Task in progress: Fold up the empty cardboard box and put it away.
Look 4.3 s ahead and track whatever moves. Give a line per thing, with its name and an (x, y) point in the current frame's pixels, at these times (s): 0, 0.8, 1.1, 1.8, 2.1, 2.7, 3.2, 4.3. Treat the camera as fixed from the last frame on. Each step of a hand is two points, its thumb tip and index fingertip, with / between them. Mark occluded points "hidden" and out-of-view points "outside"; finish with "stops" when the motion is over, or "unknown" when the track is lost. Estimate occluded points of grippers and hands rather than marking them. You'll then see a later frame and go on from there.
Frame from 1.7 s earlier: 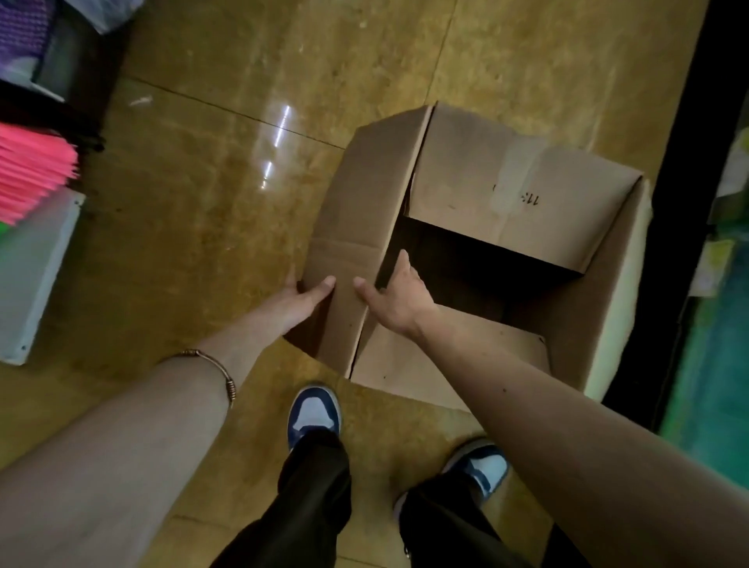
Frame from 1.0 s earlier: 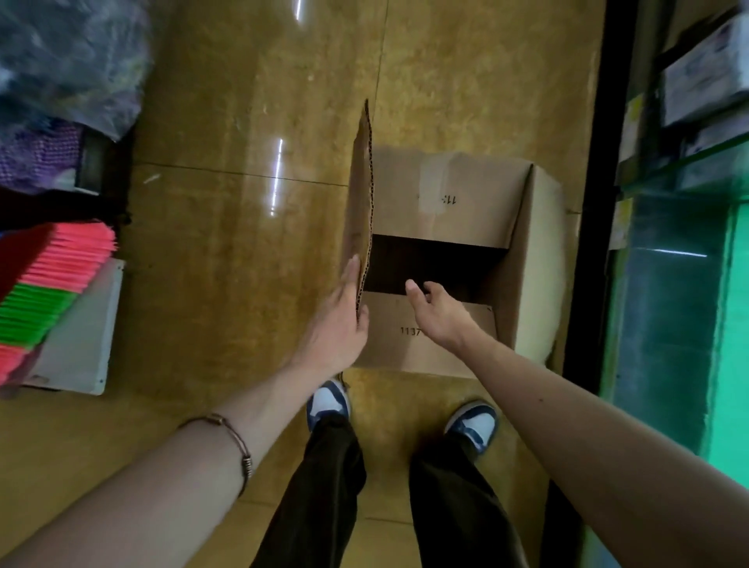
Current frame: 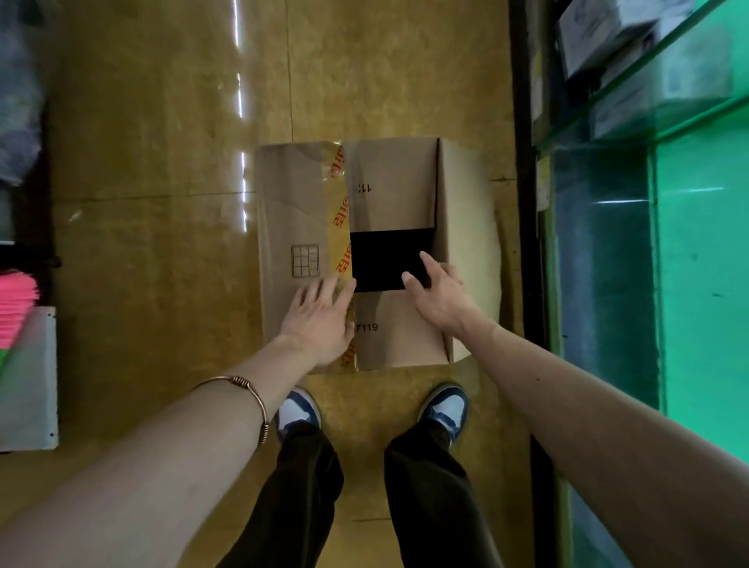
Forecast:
brown cardboard box: (365, 255) (375, 248) (383, 251) (354, 253) (353, 252) (355, 251) (353, 254) (335, 253)
left hand: (355, 316)/(355, 270) (401, 310)/(407, 276) (367, 322)/(384, 288) (345, 307)/(319, 262) (353, 305)/(318, 263) (358, 294)/(317, 246) (366, 311)/(322, 247) (268, 241)/(275, 258)
right hand: (406, 272)/(423, 249) (497, 287)/(504, 301) (535, 289)/(532, 307) (353, 299)/(393, 245) (352, 299)/(386, 249) (356, 293)/(395, 245) (364, 286)/(394, 235) (392, 251)/(402, 264)

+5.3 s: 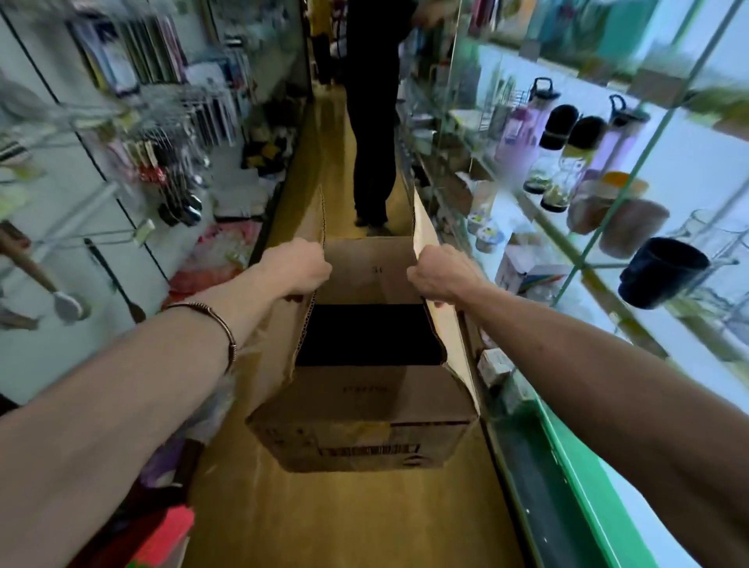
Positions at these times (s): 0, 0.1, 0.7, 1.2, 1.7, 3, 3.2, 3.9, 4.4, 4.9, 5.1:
brown cardboard box: (367, 349) (361, 342) (326, 360) (286, 486) outside hidden hidden hidden hidden hidden hidden
left hand: (319, 260)/(308, 272) (312, 243)/(296, 262) (246, 258)/(225, 285) (141, 419)/(111, 441) unknown
right hand: (418, 267)/(423, 277) (418, 254)/(429, 268) (364, 239)/(383, 261) (287, 345)/(316, 359) outside unknown

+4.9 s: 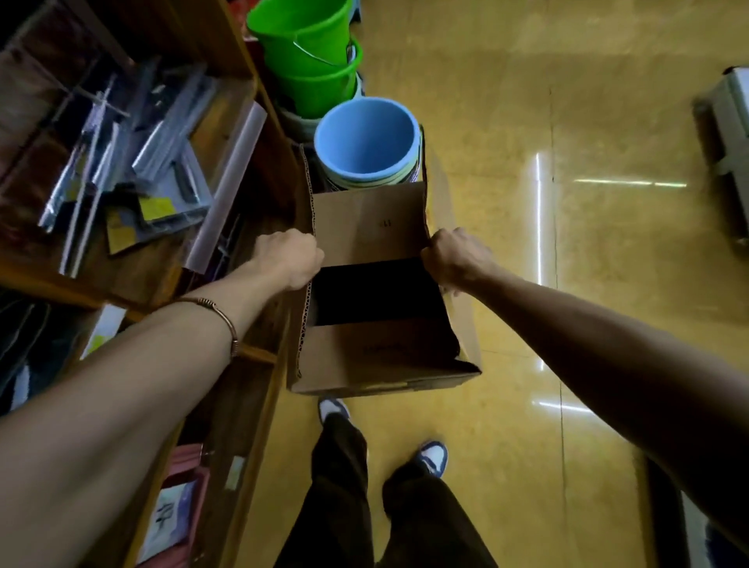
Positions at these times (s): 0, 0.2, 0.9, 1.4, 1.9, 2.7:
brown cardboard box: (379, 293) (378, 264) (378, 243) (385, 264) (387, 268) (389, 278)
left hand: (311, 246)/(304, 252) (321, 224)/(317, 232) (346, 226)/(338, 240) (351, 251)/(345, 259) (368, 273)/(362, 260) (376, 312)/(379, 294)
right hand: (429, 245)/(435, 265) (428, 222)/(432, 241) (412, 237)/(417, 249) (415, 267)/(418, 276) (409, 280)/(417, 273) (399, 324)/(398, 298)

